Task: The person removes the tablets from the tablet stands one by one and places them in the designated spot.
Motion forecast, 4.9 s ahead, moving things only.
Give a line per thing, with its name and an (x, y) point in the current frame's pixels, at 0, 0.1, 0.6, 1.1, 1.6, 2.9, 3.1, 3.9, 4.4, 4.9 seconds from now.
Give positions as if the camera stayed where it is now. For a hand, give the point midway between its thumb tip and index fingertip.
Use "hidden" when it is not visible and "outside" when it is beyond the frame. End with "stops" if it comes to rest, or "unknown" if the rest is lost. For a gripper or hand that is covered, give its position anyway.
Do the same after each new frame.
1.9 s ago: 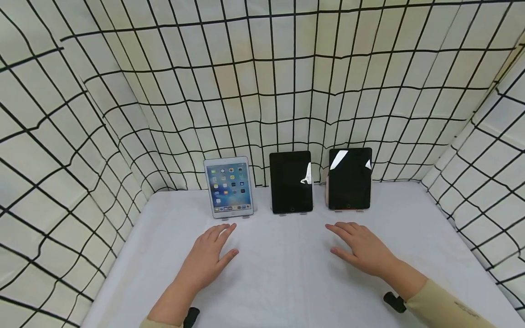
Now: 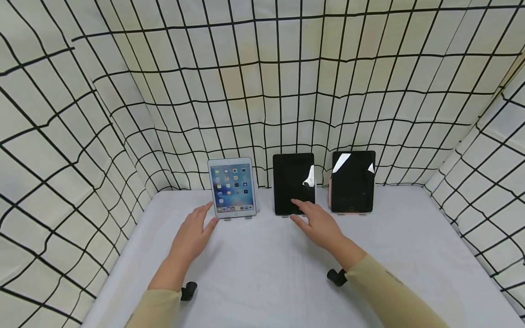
right hand: (281, 208) (279, 207) (269, 203) (259, 198) (249, 195) (241, 186) (241, 185) (243, 187) stops

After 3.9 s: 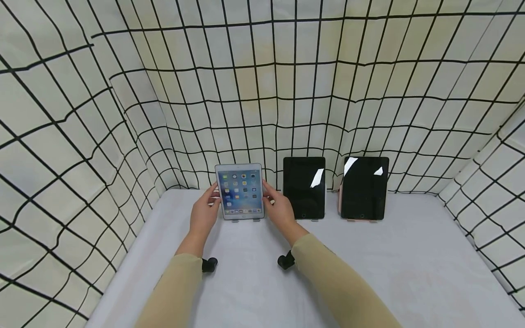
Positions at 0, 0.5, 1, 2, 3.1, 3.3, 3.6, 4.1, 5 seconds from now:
white tablet with lit screen: (240, 191) (240, 192) (241, 192) (247, 206) (244, 231) (243, 237) (242, 245) (241, 254) (237, 258)
left hand: (209, 189) (209, 189) (209, 190) (214, 201) (211, 224) (210, 229) (210, 236) (209, 245) (208, 249)
right hand: (253, 188) (253, 188) (255, 188) (261, 199) (257, 223) (256, 228) (255, 235) (254, 245) (252, 249)

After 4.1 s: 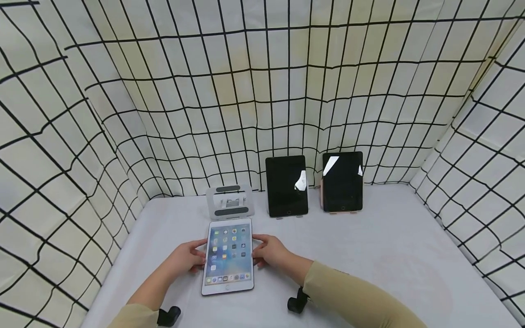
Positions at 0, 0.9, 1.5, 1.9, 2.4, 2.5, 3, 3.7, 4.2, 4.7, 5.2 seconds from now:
left hand: (197, 249) (196, 254) (196, 254) (196, 253) (196, 252) (195, 253) (194, 248) (214, 235) (233, 224) (241, 217) (254, 207)
right hand: (242, 245) (240, 249) (241, 248) (240, 250) (240, 249) (240, 249) (249, 243) (271, 228) (298, 214) (306, 207) (303, 200)

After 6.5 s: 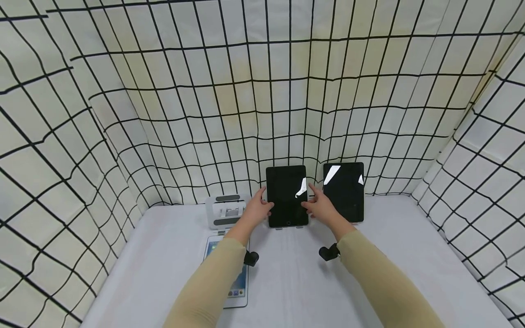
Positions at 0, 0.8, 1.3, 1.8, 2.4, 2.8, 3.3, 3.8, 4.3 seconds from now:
black tablet: (287, 196) (287, 196) (288, 196) (288, 197) (287, 197) (287, 196) (287, 199) (289, 208) (290, 221)
left hand: (260, 194) (259, 193) (258, 195) (257, 195) (257, 193) (256, 193) (256, 195) (257, 203) (257, 215)
right hand: (294, 193) (294, 191) (296, 192) (298, 194) (298, 192) (298, 193) (298, 195) (301, 202) (302, 214)

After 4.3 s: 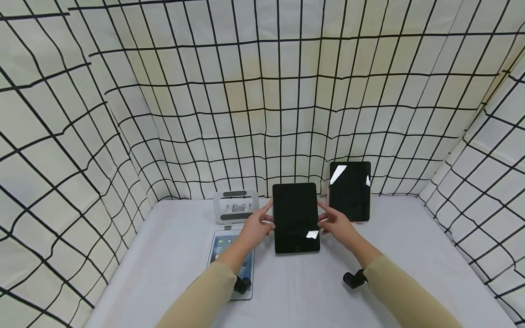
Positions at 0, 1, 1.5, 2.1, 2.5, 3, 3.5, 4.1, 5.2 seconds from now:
black tablet: (296, 218) (299, 248) (300, 256) (301, 259) stops
left hand: (264, 211) (265, 239) (265, 248) stops
right hand: (308, 212) (310, 238) (310, 246) stops

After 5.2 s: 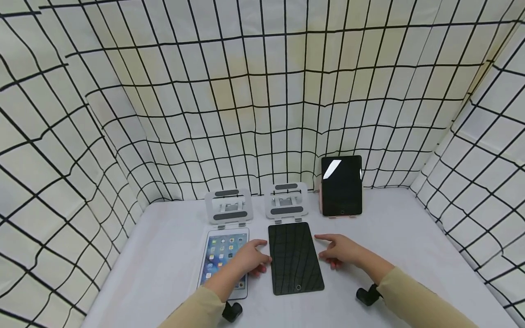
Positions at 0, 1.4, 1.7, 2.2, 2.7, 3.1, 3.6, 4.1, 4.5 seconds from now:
left hand: (259, 250) (277, 234) (281, 229) (288, 220) (302, 212) (307, 201) (313, 189) stops
right hand: (305, 246) (338, 230) (347, 225) (351, 215) (353, 202) (354, 194) (350, 186) stops

